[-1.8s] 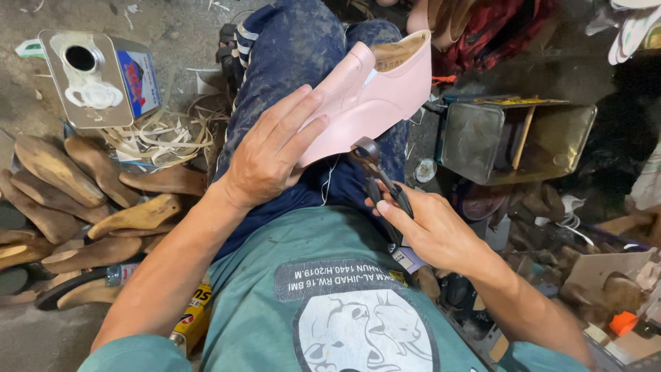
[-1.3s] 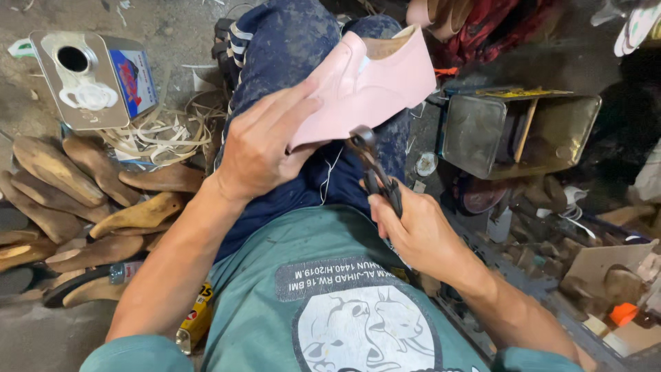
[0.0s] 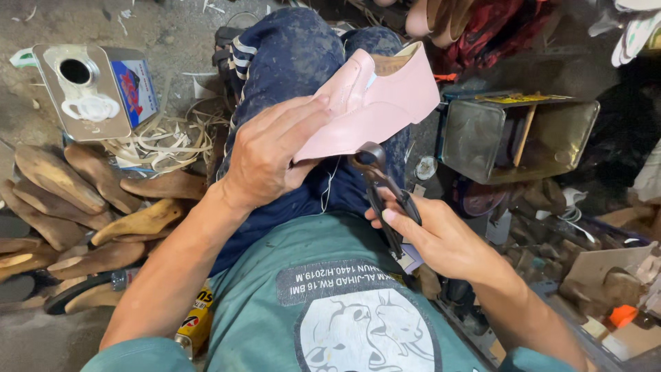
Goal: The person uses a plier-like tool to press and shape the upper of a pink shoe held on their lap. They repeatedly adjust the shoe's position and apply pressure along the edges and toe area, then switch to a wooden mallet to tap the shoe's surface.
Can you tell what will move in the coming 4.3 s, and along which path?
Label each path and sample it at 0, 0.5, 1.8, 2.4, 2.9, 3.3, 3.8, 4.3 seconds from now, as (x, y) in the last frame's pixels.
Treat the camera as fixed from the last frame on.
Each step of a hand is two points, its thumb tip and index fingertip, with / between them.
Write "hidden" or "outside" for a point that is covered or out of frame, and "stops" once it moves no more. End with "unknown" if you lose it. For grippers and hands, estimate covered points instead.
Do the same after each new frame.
pink shoe on wooden last: (370, 103) (363, 88) (377, 71) (366, 79) (365, 73) (372, 74) (347, 70) (342, 103)
black-handled metal pincers: (384, 192) (379, 162) (360, 144) (384, 116) (353, 113) (385, 141) (396, 165) (405, 155)
left hand: (335, 146)/(335, 118) (333, 124)/(327, 98) (343, 107)/(335, 46) (337, 85)/(345, 34) (323, 94)/(333, 37) (331, 101)/(351, 43) (358, 109)/(371, 47) (364, 117)/(388, 68)
right hand: (389, 213)/(372, 206) (382, 187)/(374, 194) (361, 160)/(361, 154) (379, 151)/(403, 117) (367, 144)/(363, 106) (380, 165)/(385, 133) (395, 183)/(391, 173) (406, 181)/(403, 154)

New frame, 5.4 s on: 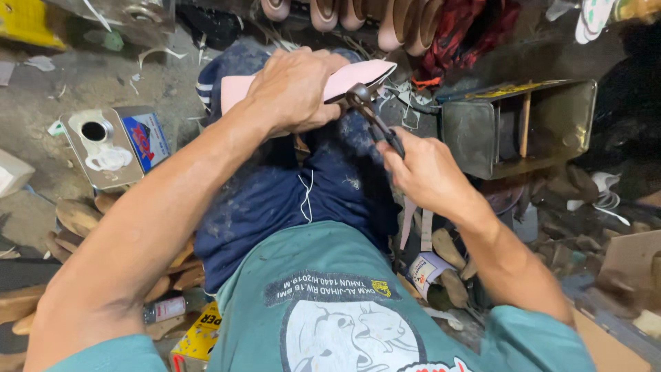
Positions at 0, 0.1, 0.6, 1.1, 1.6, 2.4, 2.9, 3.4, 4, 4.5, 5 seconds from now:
pink shoe on wooden last: (308, 88) (306, 93) (305, 83) (301, 78) (314, 94) (306, 131) (300, 106) (271, 125) (354, 183) (359, 190) (341, 116)
black-handled metal pincers: (376, 122) (380, 131) (372, 122) (390, 165) (400, 145) (404, 169) (400, 148) (375, 219) (427, 253) (426, 264) (399, 186)
left hand: (337, 111)/(346, 72) (340, 111)/(345, 75) (339, 127)/(337, 50) (333, 65)/(323, 61) (337, 92)/(340, 70) (336, 130)/(346, 113) (331, 150)/(339, 64) (261, 174)/(177, 85) (379, 215)/(356, 146) (381, 215)/(374, 159) (369, 145)/(338, 58)
right hand: (384, 147)/(390, 158) (385, 158)/(392, 181) (376, 139)/(382, 144) (395, 179)/(378, 182) (400, 162)/(387, 157) (409, 192)/(409, 167) (404, 173)/(390, 177) (379, 232)/(388, 252) (433, 281)/(413, 282) (434, 288)/(430, 299) (395, 205)/(382, 184)

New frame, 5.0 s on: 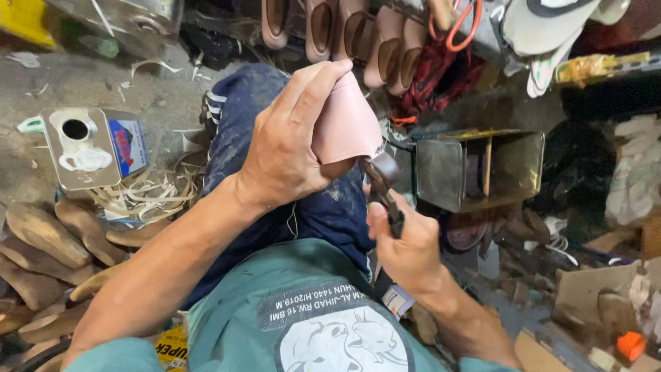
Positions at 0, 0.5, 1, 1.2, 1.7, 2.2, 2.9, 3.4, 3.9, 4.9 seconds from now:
pink shoe on wooden last: (341, 119) (306, 108) (299, 122) (298, 133) (303, 149) (303, 112) (302, 119) (302, 138) (302, 138) (301, 115)
black-handled metal pincers: (384, 192) (377, 213) (368, 164) (374, 173) (376, 195) (377, 142) (373, 184) (371, 178) (373, 175) (362, 194)
left hand: (362, 148)/(344, 67) (278, 135)/(233, 70) (327, 133)/(329, 101) (335, 150)/(337, 105) (335, 141)/(340, 125) (338, 136)/(336, 97) (335, 135)/(331, 102) (331, 150)/(338, 111) (333, 154)/(340, 106) (331, 127)/(323, 99)
right hand: (380, 208)/(368, 191) (371, 243)/(359, 222) (366, 183)/(360, 177) (375, 192)/(370, 171) (380, 214)/(384, 196) (384, 165)/(375, 167) (369, 201)/(353, 190) (374, 199)/(373, 178) (374, 194)/(374, 182) (363, 206)/(345, 213)

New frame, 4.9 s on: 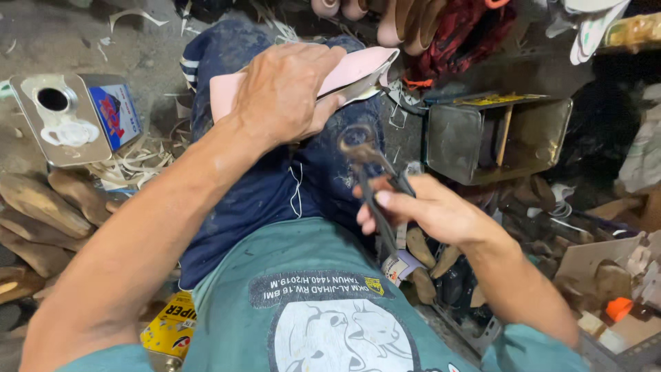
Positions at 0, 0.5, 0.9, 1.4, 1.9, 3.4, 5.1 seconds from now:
pink shoe on wooden last: (308, 87) (303, 97) (309, 115) (305, 106) (311, 68) (312, 66) (307, 91)
black-handled metal pincers: (376, 180) (376, 134) (385, 154) (383, 139) (381, 105) (375, 98) (366, 142)
left hand: (342, 101)/(334, 67) (343, 112)/(343, 68) (346, 106)/(353, 80) (343, 118)/(348, 75) (343, 89)/(350, 32) (334, 71)/(348, 38) (350, 106)/(349, 63)
right hand: (378, 195)/(356, 199) (381, 163)/(380, 135) (387, 179)/(388, 157) (384, 166)/(385, 148) (392, 131)/(389, 124) (382, 128)/(379, 119) (370, 155)/(374, 151)

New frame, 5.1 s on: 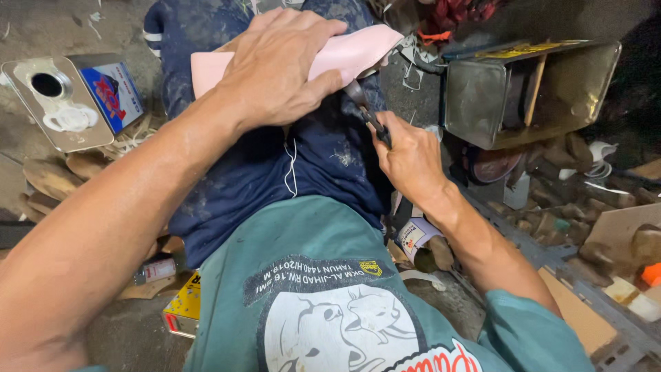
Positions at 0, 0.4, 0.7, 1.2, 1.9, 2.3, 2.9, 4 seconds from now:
pink shoe on wooden last: (297, 64) (302, 68) (299, 70) (295, 65) (328, 130) (300, 151) (278, 82) (284, 85)
black-handled metal pincers: (370, 116) (390, 118) (366, 68) (370, 82) (436, 96) (439, 115) (410, 125) (407, 125)
left hand: (345, 78)/(343, 28) (337, 55)/(328, 40) (336, 58)/(325, 39) (320, 79)/(347, 24) (296, 210)/(300, 193) (245, 191)/(134, 115) (223, 66)/(271, 41) (219, 64)/(296, 42)
right hand: (375, 131)/(379, 126) (382, 146)/(385, 127) (378, 112)/(391, 66) (372, 113)/(391, 76) (407, 113)/(409, 103) (401, 138)/(403, 121) (409, 124)/(391, 124) (404, 124)/(384, 123)

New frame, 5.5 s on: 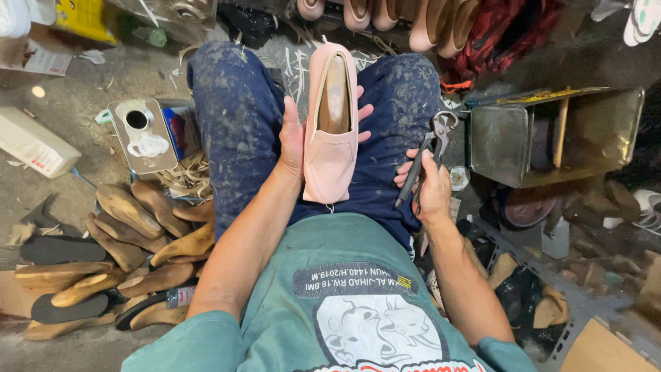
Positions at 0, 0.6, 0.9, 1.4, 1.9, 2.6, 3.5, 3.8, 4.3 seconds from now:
pink shoe on wooden last: (330, 126) (294, 108) (309, 121) (309, 123) (308, 122) (324, 125) (309, 120) (310, 119) (312, 127)
black-handled metal pincers: (429, 153) (428, 151) (428, 150) (427, 152) (426, 153) (426, 152) (430, 151) (430, 151) (421, 179)
left hand: (285, 97)/(347, 84) (254, 110)/(317, 85) (278, 130)/(328, 111) (280, 125)/(329, 111) (279, 125)/(329, 113) (287, 139)/(333, 124) (279, 108)/(321, 89) (273, 106)/(323, 89) (279, 114)/(326, 102)
right hand: (427, 154)/(409, 153) (426, 152)/(408, 151) (426, 153)/(408, 152) (425, 154)/(408, 153) (425, 153)/(407, 153) (425, 152)/(408, 152) (427, 152)/(408, 151) (426, 152)/(408, 151) (414, 182)/(400, 196)

